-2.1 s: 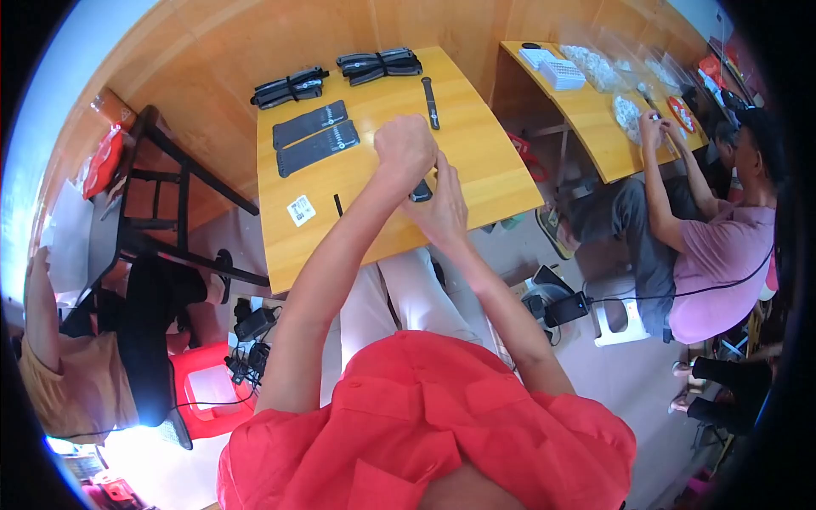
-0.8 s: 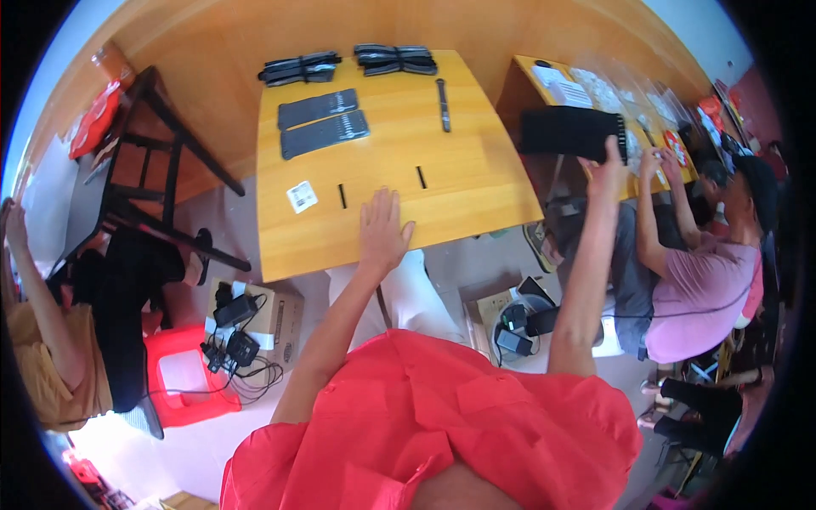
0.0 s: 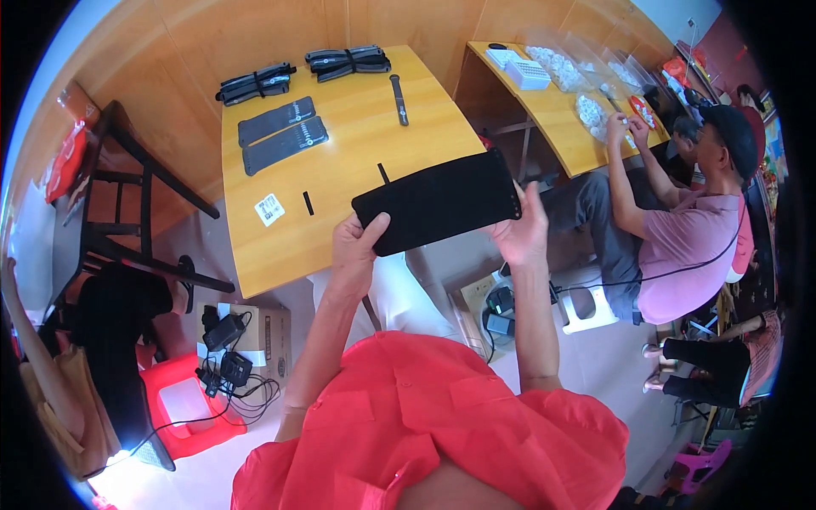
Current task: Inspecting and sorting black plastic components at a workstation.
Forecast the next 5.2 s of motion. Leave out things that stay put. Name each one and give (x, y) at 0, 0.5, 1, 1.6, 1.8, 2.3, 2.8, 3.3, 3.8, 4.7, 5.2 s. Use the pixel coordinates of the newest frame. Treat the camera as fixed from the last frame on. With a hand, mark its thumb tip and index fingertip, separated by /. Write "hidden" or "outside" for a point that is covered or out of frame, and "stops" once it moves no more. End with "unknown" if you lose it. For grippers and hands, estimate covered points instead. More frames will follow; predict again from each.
stack of black cable-tie sheets: (437, 201) (430, 217) (430, 219) (424, 214) (418, 218) (425, 215) (419, 199) (420, 240) (403, 230) (388, 243) (298, 236)
left hand: (386, 213)/(390, 204) (375, 210)/(384, 211) (366, 204)/(375, 202) (349, 199)/(357, 198) (374, 209)/(365, 197) (353, 208)/(347, 198) (379, 242)/(386, 211) (379, 252)/(392, 228) (345, 227)/(355, 226) (328, 226)/(347, 228) (252, 244)/(259, 240)
right hand: (530, 180)/(500, 173) (496, 186)/(486, 191) (496, 190)/(490, 192) (494, 189)/(489, 192) (484, 192)/(480, 188) (485, 194)/(488, 192) (386, 299)/(381, 284) (479, 181)/(464, 181) (482, 181)/(455, 187) (450, 193)/(435, 198) (439, 186)/(423, 202)

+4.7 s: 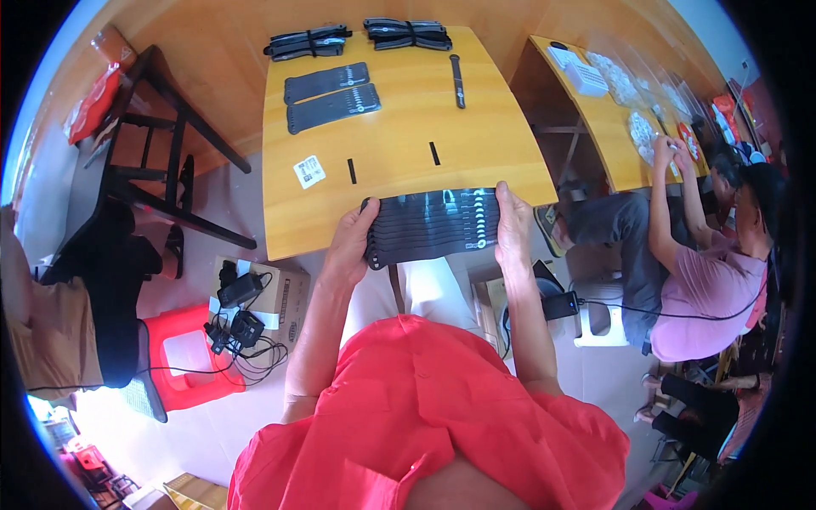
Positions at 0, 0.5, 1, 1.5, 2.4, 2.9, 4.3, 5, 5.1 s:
stack of black cable-tie sheets: (431, 226) (336, 203) (301, 167) (278, 194) (327, 210) (379, 213) stops
dark grey cable-tie sheet: (333, 108) (333, 108) (333, 108) (331, 110) (512, 189) (505, 189) (480, 207) stops
left hand: (372, 199)/(391, 203) (286, 205)/(293, 202) (257, 175)/(263, 174) (235, 211)/(242, 207) (274, 210)/(280, 206) (333, 198)/(341, 200) stops
right hand: (502, 185)/(485, 187) (489, 175)/(470, 188) (439, 145)/(430, 160) (364, 112)/(388, 103) (503, 160)/(493, 149) (490, 220)/(499, 165) (481, 227)/(462, 198) (482, 228)/(462, 199) unknown

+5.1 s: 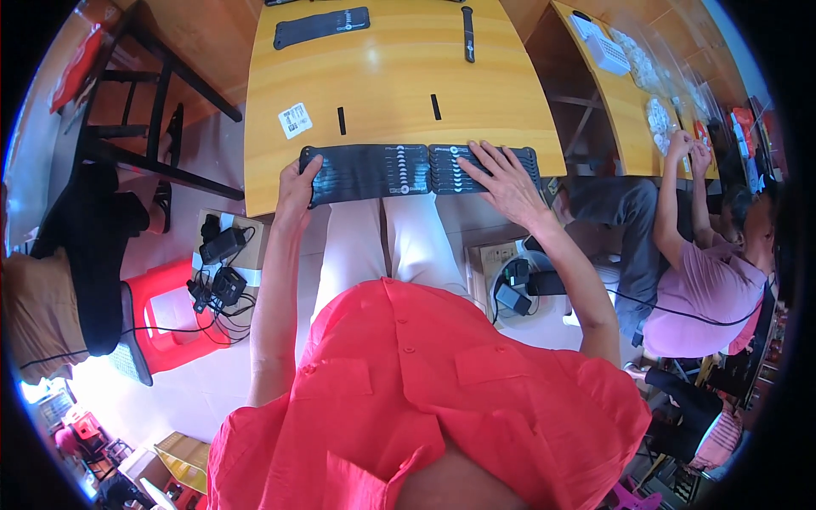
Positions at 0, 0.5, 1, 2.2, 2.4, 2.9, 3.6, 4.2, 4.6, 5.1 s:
stack of black cable-tie sheets: (366, 172) (366, 172) (367, 172) (322, 179) (321, 180) (316, 178) (386, 192) (493, 228) (432, 168) (279, 119)
dark grey cable-tie sheet: (482, 169) (483, 170) (483, 170) (328, 41) (305, 59) (318, 51) stops
left hand: (321, 156)/(328, 157) (321, 156)/(327, 158) (322, 156)/(328, 157) (274, 171)/(283, 170) (273, 172)/(282, 170) (268, 170)/(276, 166) (308, 170)/(326, 161) (436, 160)/(448, 169) (347, 122)/(368, 123) (211, 138)/(239, 129)

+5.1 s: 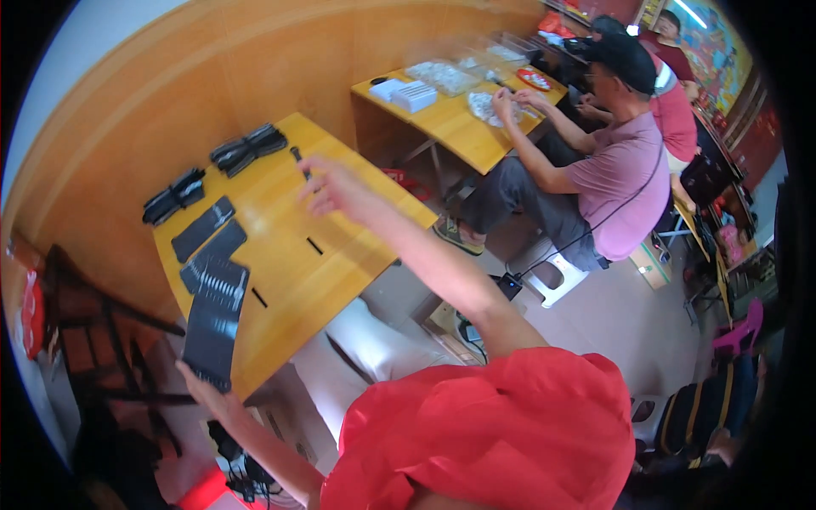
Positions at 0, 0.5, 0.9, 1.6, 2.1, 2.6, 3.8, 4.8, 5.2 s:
stack of black cable-tie sheets: (214, 324) (215, 336) (227, 333) (209, 266) (218, 283) (224, 289) (212, 263) (216, 264) (239, 243)
dark grey cable-tie sheet: (217, 249) (217, 249) (217, 249) (217, 249) (217, 249) (217, 249) hidden hidden (241, 247)
left hand: (176, 361)/(191, 345) (179, 378)/(192, 362) (186, 376)/(202, 363) (167, 291)/(180, 287) (175, 306)/(188, 299) (179, 309)/(192, 304) (186, 292)/(188, 298) (192, 287)/(188, 284) (209, 274)/(199, 267)
right hand: (302, 193)/(292, 207) (362, 224)/(356, 228) (373, 220)/(368, 233) (377, 224)/(372, 237) (375, 223)/(370, 236) (375, 224)/(370, 234) (231, 239)/(234, 220) (236, 246)/(236, 237) (273, 230)/(270, 217)

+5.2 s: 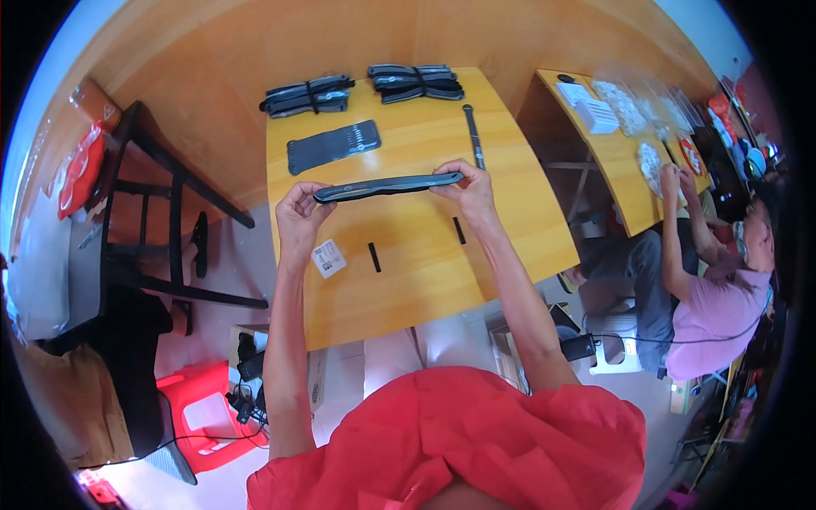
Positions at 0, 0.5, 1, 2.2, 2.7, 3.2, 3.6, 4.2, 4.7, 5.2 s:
stack of black cable-tie sheets: (388, 186) (426, 188) (376, 255) (388, 256) (357, 274) (317, 305) (318, 303) (318, 301) (322, 298) (314, 304)
dark grey cable-tie sheet: (388, 191) (425, 199) hidden (433, 231) (356, 278) hidden hidden hidden hidden hidden
dark grey cable-tie sheet: (334, 145) (334, 145) (334, 145) (334, 145) (334, 145) (329, 146) (332, 153) (358, 174) (358, 267) (378, 259)
left hand: (334, 204)/(326, 191) (350, 196)/(333, 173) (335, 245)/(387, 200) (357, 238)/(402, 215) (335, 256)/(368, 231) (291, 295)/(321, 266) unknown
right hand: (432, 190)/(437, 176) (475, 210)/(483, 199) (424, 310)/(432, 273) (463, 252)/(442, 238) (414, 261)/(407, 248) (362, 141)/(369, 122) (365, 164)/(366, 129) (398, 192)/(398, 182) (405, 281)/(400, 267) (423, 276)/(415, 263)

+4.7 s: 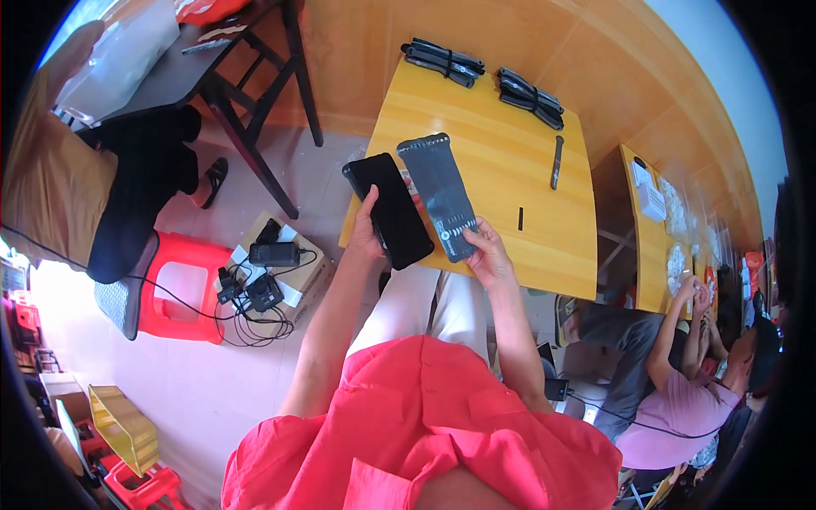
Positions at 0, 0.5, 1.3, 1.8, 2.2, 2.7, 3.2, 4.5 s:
stack of black cable-tie sheets: (389, 210) (382, 210) (408, 210) (411, 212) (416, 213) (426, 223) (429, 216) (442, 198)
dark grey cable-tie sheet: (440, 196) (461, 197) (488, 205) (483, 205) (484, 204) (438, 208) (435, 205) (444, 194)
left hand: (373, 182)/(406, 182) (348, 185)/(405, 180) (405, 200)/(411, 192) (410, 201)/(413, 194) (416, 203)/(416, 193) (427, 191)/(437, 193) (398, 181)/(429, 179) (406, 189)/(415, 175)
right hand: (467, 230)/(467, 219) (484, 233)/(480, 221) (502, 242)/(502, 229) (500, 244)/(498, 229) (501, 244)/(499, 227) (458, 246)/(464, 229) (454, 247)/(470, 225) (478, 226)/(484, 208)

